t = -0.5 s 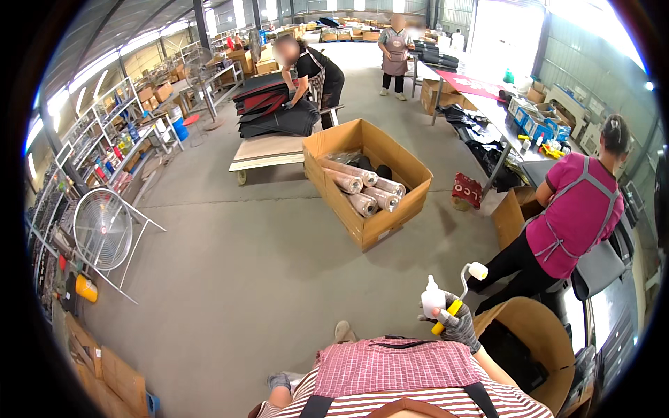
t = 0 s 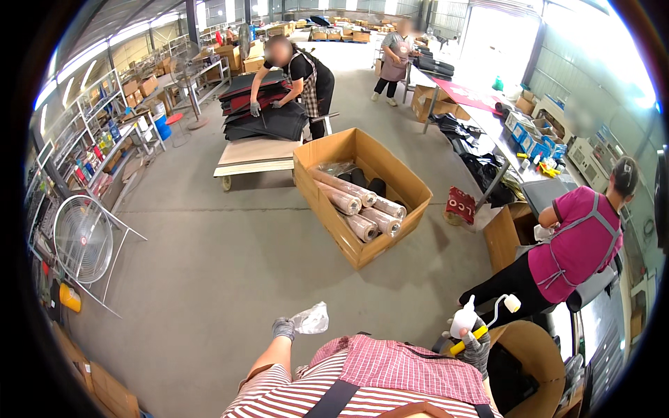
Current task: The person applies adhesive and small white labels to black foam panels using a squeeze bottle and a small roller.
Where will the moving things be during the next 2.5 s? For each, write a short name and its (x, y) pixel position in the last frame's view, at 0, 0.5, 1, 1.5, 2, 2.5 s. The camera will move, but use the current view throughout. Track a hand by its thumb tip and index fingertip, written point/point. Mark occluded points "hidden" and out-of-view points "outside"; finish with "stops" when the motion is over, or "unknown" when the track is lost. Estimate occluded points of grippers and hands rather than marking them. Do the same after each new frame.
white squeeze bottle: (464, 319) (473, 322) (474, 316) (471, 318) (466, 309) (482, 317)
small clear plastic bag: (311, 319) (308, 328) (318, 308) (316, 309) (315, 292) (332, 279)
left hand: (292, 321)/(290, 324) (293, 326)/(289, 328) (302, 321)/(297, 322) (304, 318)/(298, 320) (325, 297)/(320, 297) (348, 288)/(344, 288)
right hand: (464, 328)/(464, 313) (474, 331)/(472, 318) (474, 326)/(472, 313) (473, 327)/(471, 313) (467, 320)/(465, 305) (483, 329)/(481, 313)

